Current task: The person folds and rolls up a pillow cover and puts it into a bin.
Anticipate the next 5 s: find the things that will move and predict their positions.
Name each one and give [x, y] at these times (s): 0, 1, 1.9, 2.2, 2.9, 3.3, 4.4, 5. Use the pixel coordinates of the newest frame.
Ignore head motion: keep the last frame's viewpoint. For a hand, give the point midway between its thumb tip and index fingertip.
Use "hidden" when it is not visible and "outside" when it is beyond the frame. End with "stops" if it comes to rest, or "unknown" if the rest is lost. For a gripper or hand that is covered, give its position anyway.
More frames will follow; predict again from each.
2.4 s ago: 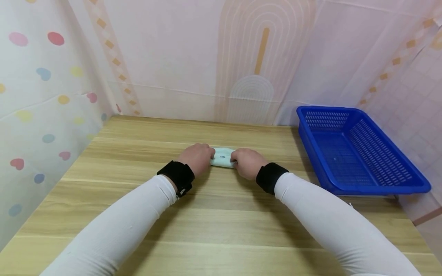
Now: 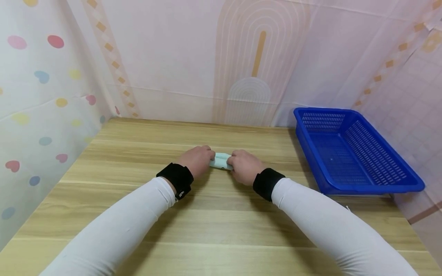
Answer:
right hand: [221, 169] [221, 164] [222, 161] [222, 160] [222, 167] [223, 166] [222, 157] [221, 162]

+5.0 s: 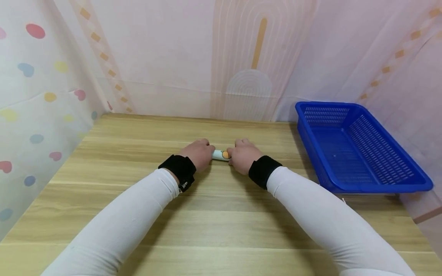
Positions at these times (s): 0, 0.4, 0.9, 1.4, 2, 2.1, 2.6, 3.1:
light green printed pillow cover: [222, 155] [221, 156] [222, 158] [221, 160] [227, 162] [227, 162] [229, 160] [230, 157]
left hand: [200, 155] [196, 158] [196, 161] [204, 164] [208, 166] [208, 165] [210, 161] [206, 154]

